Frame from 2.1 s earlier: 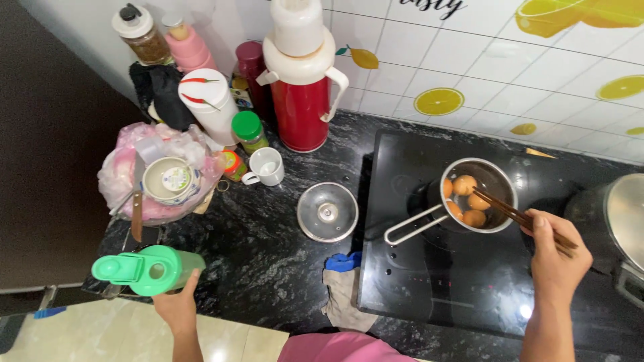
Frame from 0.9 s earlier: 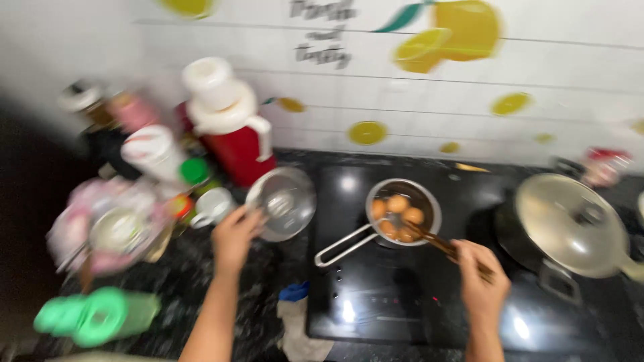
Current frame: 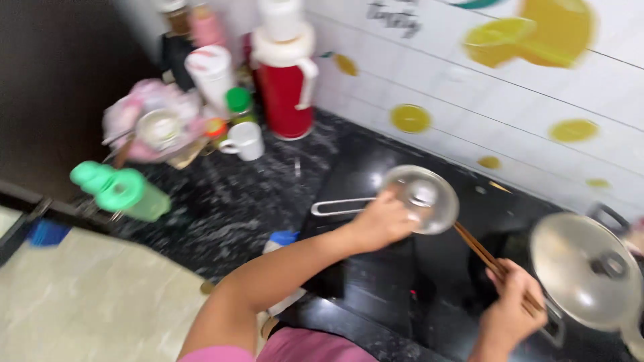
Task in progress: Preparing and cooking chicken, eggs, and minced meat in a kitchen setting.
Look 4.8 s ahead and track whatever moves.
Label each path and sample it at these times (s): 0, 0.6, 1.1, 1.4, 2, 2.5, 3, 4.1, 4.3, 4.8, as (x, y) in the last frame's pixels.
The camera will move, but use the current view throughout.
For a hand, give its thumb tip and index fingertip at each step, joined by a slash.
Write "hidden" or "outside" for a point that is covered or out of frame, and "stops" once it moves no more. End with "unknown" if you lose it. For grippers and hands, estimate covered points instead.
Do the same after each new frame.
small glass lid with silver knob: (420, 199) (396, 174) (433, 172) stops
large glass lid with black knob: (588, 270) (588, 270) (588, 270) (604, 223) (606, 210) (534, 204) (501, 204) (543, 187) (623, 193) outside
brown wooden chopstick: (497, 266) (523, 259) outside outside outside outside outside outside outside outside
brown wooden chopstick: (494, 269) (523, 260) outside outside outside outside outside outside outside outside
left hand: (409, 224)/(423, 219) (393, 178)/(404, 172) (534, 184)/(544, 168) (600, 230)/(612, 203) (569, 201)/(557, 181) (494, 198)/(489, 190) (462, 200)/(462, 196) (483, 185)/(481, 184) (536, 180)/(525, 171) (635, 182)/(630, 152)
right hand: (521, 270)/(508, 264) (509, 280)/(497, 269) (630, 332)/(617, 318) outside outside (580, 251)/(575, 248) (553, 239)/(548, 236) (549, 246)/(548, 236) (554, 250)/(552, 240) (563, 252)/(562, 242)

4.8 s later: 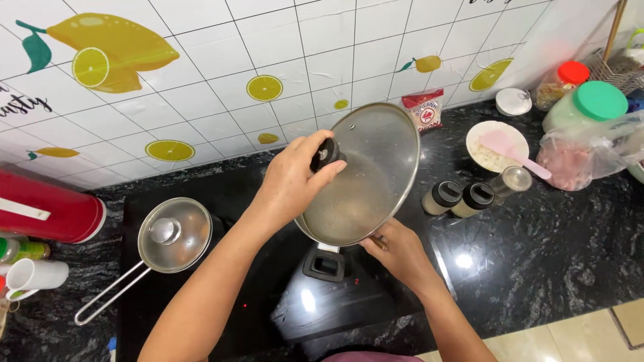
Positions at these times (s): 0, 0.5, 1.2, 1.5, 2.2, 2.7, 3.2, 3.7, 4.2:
large glass lid with black knob: (360, 174) (358, 180) (328, 169) (621, 223) (483, 239) (476, 298) stops
brown wooden chopstick: (379, 241) (377, 244) (413, 234) (416, 206) (416, 206) (416, 206) (416, 206) (324, 278) (297, 265)
brown wooden chopstick: (377, 244) (375, 247) (415, 237) (421, 204) (421, 204) (421, 204) (421, 204) (279, 288) (246, 283)
pale chicken piece: (339, 231) (339, 231) (339, 231) (339, 231) (339, 231) (339, 231) (339, 231) (339, 231) (307, 261)
left hand: (342, 165)/(329, 134) (337, 170)/(328, 145) (292, 174)/(305, 167) (438, 221)/(453, 223) (428, 245)/(433, 250) (437, 270)/(441, 272) (333, 315)/(311, 289) (301, 280)/(299, 269) (279, 275)/(278, 265)
right hand: (362, 240)/(362, 228) (363, 244)/(363, 230) (375, 250)/(381, 225) (427, 279)/(446, 257) (502, 320)/(504, 305) (496, 302)/(497, 287) (386, 286)/(379, 260) (347, 265)/(343, 254) (329, 252)/(331, 245)

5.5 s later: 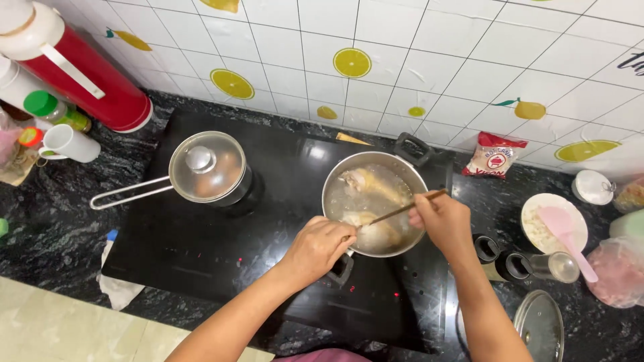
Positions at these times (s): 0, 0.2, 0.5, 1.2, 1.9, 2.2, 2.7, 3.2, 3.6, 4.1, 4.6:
brown wooden chopstick: (402, 209) (412, 216) (394, 228) (403, 247) (390, 240) (416, 210) (408, 212) (378, 259) (365, 255) (393, 249) (412, 226)
brown wooden chopstick: hidden hidden hidden (356, 223) (343, 220) (341, 212) (339, 203) (346, 212) (339, 186) (329, 208) (315, 195)
pale chicken piece: (367, 227) (373, 228) (376, 229) (369, 237) (364, 232) (366, 230) (364, 239) (363, 243) (365, 227) (359, 233) (356, 239)
left hand: (355, 241)/(352, 235) (359, 237)/(356, 231) (360, 230)/(358, 225) (355, 210)/(354, 207) (346, 215)/(343, 207) (331, 184)/(330, 181) (346, 170)/(340, 196) (350, 167)/(347, 200) (357, 170)/(354, 202) (352, 192)/(347, 222) (328, 174)/(332, 199)
right hand: (416, 201)/(414, 202) (424, 211)/(422, 210) (399, 227)/(400, 222) (418, 253)/(415, 243) (402, 239)/(400, 231) (423, 201)/(419, 201) (420, 197)/(411, 205) (400, 256)/(395, 252) (370, 278)/(366, 266) (413, 254)/(408, 246) (428, 229)/(421, 222)

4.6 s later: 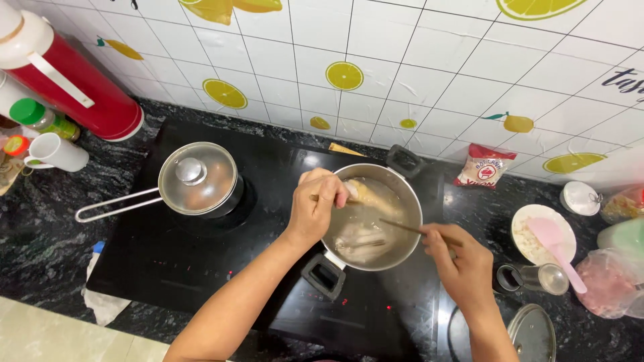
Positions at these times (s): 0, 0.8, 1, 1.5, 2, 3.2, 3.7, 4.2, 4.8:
brown wooden chopstick: (420, 231) (386, 193) (391, 193) (402, 186) (411, 180) (372, 194) (371, 194) (380, 192) (355, 223)
brown wooden chopstick: (327, 198) (353, 199) (351, 200) (349, 195) (350, 201) (340, 194) (336, 181) (339, 204) (310, 201)
chicken drumstick: (371, 198) (376, 208) (379, 209) (375, 212) (381, 218) (362, 209) (360, 204) (371, 209) (355, 198)
left hand: (335, 179)/(337, 204) (370, 187)/(361, 203) (369, 189)/(360, 205) (369, 185)/(358, 205) (370, 190)/(357, 210) (359, 179)/(352, 198) (353, 168)/(344, 192) (357, 189)/(347, 209) (325, 183)/(321, 204)
right hand: (432, 235)/(425, 228) (387, 192)/(386, 193) (397, 190)/(394, 190) (378, 187)/(379, 186) (431, 165)/(419, 175) (372, 194)/(373, 192) (374, 191)/(376, 189) (383, 186)/(386, 186) (366, 244)/(359, 234)

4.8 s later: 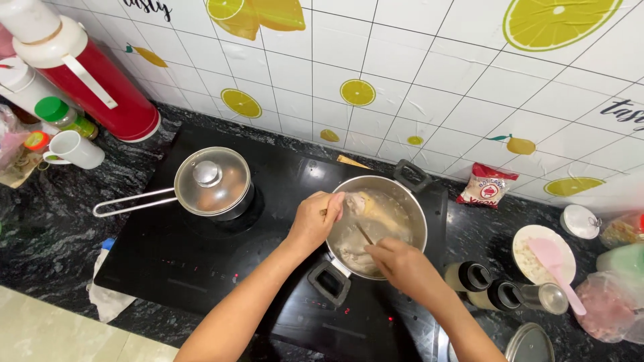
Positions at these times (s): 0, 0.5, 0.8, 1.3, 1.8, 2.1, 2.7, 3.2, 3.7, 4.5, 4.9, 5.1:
brown wooden chopstick: (367, 238) (391, 230) (414, 221) (405, 211) (386, 206) (399, 214) (382, 208) (390, 209) (400, 208) (386, 208) (393, 210) (392, 206)
brown wooden chopstick: (325, 212) (338, 208) (333, 207) (343, 207) (353, 200) (361, 201) (354, 202) (347, 204) (354, 205) (330, 201) (357, 207) (357, 205)
chicken drumstick: (375, 211) (378, 208) (373, 211) (378, 219) (380, 221) (385, 229) (378, 223) (384, 223) (379, 224) (375, 218) (389, 226) (386, 226)
left hand: (342, 196)/(336, 217) (354, 193)/(348, 217) (351, 191)/(344, 215) (351, 193)/(342, 216) (372, 190)/(360, 212) (381, 190)/(367, 214) (378, 186)/(367, 210) (368, 191)/(356, 215) (372, 194)/(356, 219) (354, 186)/(342, 213) (380, 195)/(364, 215) (381, 194)/(366, 215)
right hand: (376, 259)/(371, 249) (394, 258)/(391, 243) (411, 225)/(407, 214) (412, 210)/(408, 209) (389, 204)/(391, 204) (404, 209)/(403, 212) (383, 208)/(385, 210) (395, 200)/(394, 205) (409, 201)/(402, 205) (389, 202)/(388, 205) (398, 201)/(397, 203) (399, 196)/(398, 200)

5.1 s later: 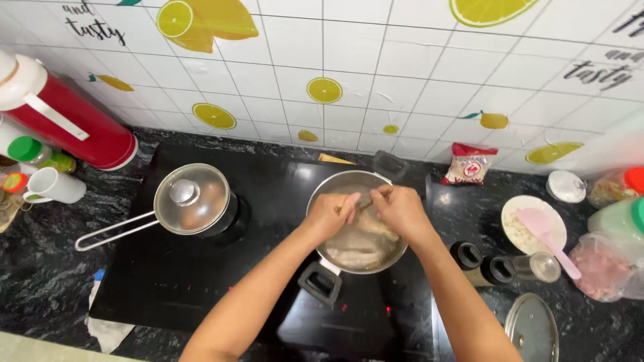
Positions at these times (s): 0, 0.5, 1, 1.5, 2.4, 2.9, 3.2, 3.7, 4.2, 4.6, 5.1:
large glass lid with black knob: (532, 330) (532, 330) (532, 330) (532, 330) (532, 330) (532, 330) (532, 330) (557, 282) (621, 327) (305, 249) (200, 258)
brown wooden chopstick: (372, 201) (383, 200) (387, 201) (418, 237) (407, 262) (417, 263) (439, 244) (441, 248) (432, 245) (262, 255) (235, 267)
brown wooden chopstick: (338, 209) (343, 201) (344, 192) (362, 237) (402, 260) (413, 261) (431, 242) (427, 242) (417, 241) (251, 255) (227, 269)
chicken drumstick: (370, 222) (372, 218) (370, 214) (361, 195) (356, 167) (356, 167) (356, 167) (356, 167) (356, 167) (356, 167) hidden
left hand: (358, 194)/(349, 217) (359, 188)/(350, 212) (360, 177)/(355, 199) (379, 275)/(375, 246) (400, 301)/(402, 268) (412, 267)/(421, 271) (450, 273)/(441, 271) (440, 279)/(433, 275) (432, 289)/(430, 282) (259, 269)/(282, 263) (233, 303)/(248, 287)
right hand: (376, 191)/(377, 195) (394, 192)/(388, 195) (391, 197)/(389, 198) (428, 275)/(424, 258) (405, 321)/(411, 306) (422, 341)/(426, 319) (440, 327)/(436, 311) (437, 314)/(435, 299) (497, 304)/(487, 277) (375, 185)/(375, 163) (313, 210)/(308, 190)

